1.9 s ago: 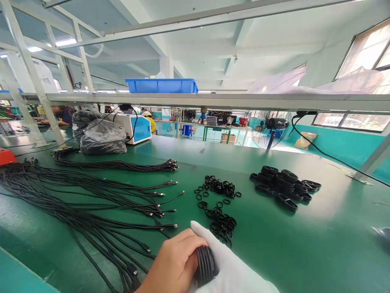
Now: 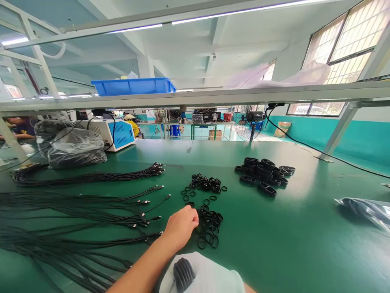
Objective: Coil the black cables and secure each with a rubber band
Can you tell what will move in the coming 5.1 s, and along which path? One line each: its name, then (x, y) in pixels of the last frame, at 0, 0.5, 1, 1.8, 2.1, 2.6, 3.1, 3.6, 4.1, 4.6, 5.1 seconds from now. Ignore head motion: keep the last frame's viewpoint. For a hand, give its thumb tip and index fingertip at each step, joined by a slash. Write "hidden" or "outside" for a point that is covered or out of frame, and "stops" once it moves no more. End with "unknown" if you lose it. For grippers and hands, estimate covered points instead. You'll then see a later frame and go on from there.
black cable: (183, 274) (203, 230) (189, 244) (189, 246) (190, 241) (194, 253) (190, 258) (177, 248) (178, 250) (177, 254) (175, 248)
black rubber band: hidden (187, 245) (177, 257) (182, 247) (186, 244) (192, 247) (194, 251) hidden hidden hidden hidden
left hand: (195, 224)/(195, 225) (188, 240)/(183, 250) (169, 259)/(171, 264) (180, 258)/(181, 260) (180, 266)/(182, 279) (182, 251)/(186, 247) (177, 241)/(187, 223) (178, 221)/(181, 226) (181, 242)/(178, 254) (170, 246)/(183, 239) (173, 232)/(181, 222)
right hand: (170, 283)/(162, 281) (193, 238)/(194, 228) (186, 255)/(184, 239) (182, 267)/(182, 240) (194, 272)/(188, 245) (198, 281)/(189, 245) (199, 276)/(172, 248) (177, 255)/(176, 229) (177, 266)/(174, 245) (178, 289)/(167, 251) (188, 241)/(175, 241)

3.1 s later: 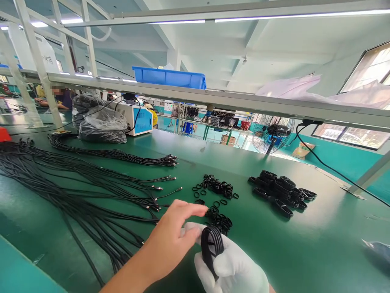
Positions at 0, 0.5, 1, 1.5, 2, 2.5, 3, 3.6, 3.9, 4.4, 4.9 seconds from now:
black cable: (211, 248) (198, 236) (199, 238) (195, 241) (200, 235) (194, 232) (262, 195) (288, 208) stops
left hand: (196, 230)/(206, 216) (197, 212)/(197, 218) (197, 232)/(193, 242) (183, 233)/(196, 230) (190, 221)/(197, 213) (194, 225)/(196, 215) (190, 212)/(190, 214) (197, 227)/(197, 229) (195, 244)/(197, 245) (127, 200)/(127, 193) (147, 205)/(154, 209)
right hand: (217, 268)/(188, 236) (197, 242)/(192, 219) (197, 252)/(189, 233) (192, 273)/(182, 236) (210, 233)/(194, 230) (191, 250)/(186, 230) (256, 197)/(260, 195) (287, 209)/(289, 208) (246, 203)/(250, 195) (217, 223)/(218, 215) (198, 256)/(184, 246)

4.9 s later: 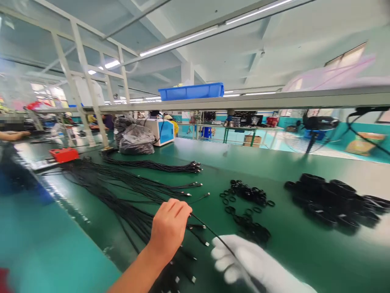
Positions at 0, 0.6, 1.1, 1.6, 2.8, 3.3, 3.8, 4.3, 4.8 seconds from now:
black cable: (210, 230) (242, 262) (272, 236) (255, 249) (255, 259) (258, 241) (258, 256) (250, 270) (253, 252)
left hand: (184, 207)/(190, 211) (238, 243)/(241, 254) unknown
right hand: (241, 258)/(223, 248) (232, 289)/outside (311, 196)/(299, 189) (261, 242)/(232, 237) (264, 281)/(228, 257) (261, 234)/(248, 229) (273, 253)/(247, 235) (246, 266)/(226, 261) (269, 245)/(249, 237)

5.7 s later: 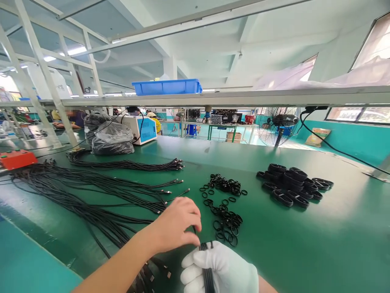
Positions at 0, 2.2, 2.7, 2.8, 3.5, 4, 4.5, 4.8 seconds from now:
black cable: (207, 267) (225, 273) (208, 267) (207, 266) (208, 251) (208, 254) (204, 259) (210, 249)
left hand: (198, 234)/(198, 234) (212, 266)/(223, 261) (198, 255)/(212, 261) (195, 250)/(211, 255) (199, 241)/(205, 239) (195, 242)/(208, 239) (190, 245)/(205, 250) (194, 241)/(202, 234)

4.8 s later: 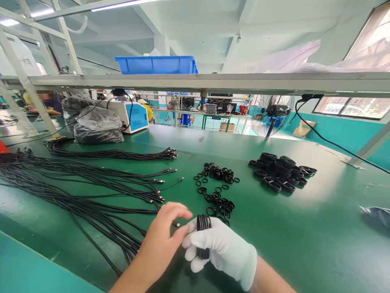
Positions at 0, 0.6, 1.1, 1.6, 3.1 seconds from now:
black cable: (204, 236) (202, 239) (201, 245) (209, 237) (231, 210)
left hand: (188, 229)/(196, 222) (185, 235)/(193, 227) (186, 235)/(199, 236) (196, 232)/(206, 221) (188, 206)/(191, 210)
right hand: (189, 244)/(187, 242) (190, 262)/(187, 250) (187, 275)/(191, 260) (197, 261)/(193, 251) (220, 206)/(215, 205)

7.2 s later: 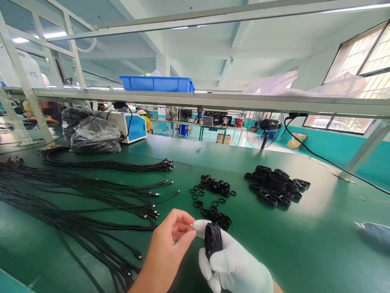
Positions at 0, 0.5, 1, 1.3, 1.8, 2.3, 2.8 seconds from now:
black cable: (213, 243) (198, 245) (198, 237) (196, 241) (196, 241) (194, 243) (196, 240)
left hand: (197, 231)/(197, 225) (198, 224)/(201, 223) (202, 239)/(195, 242) (201, 243)/(194, 248) (183, 239)/(195, 226) (181, 234)/(194, 233) (184, 229)/(196, 229)
right hand: (212, 263)/(193, 229) (204, 227)/(187, 241) (192, 257)/(189, 237) (191, 260)/(188, 242) (191, 262)/(186, 240) (191, 268)/(183, 241) (191, 257)/(185, 241)

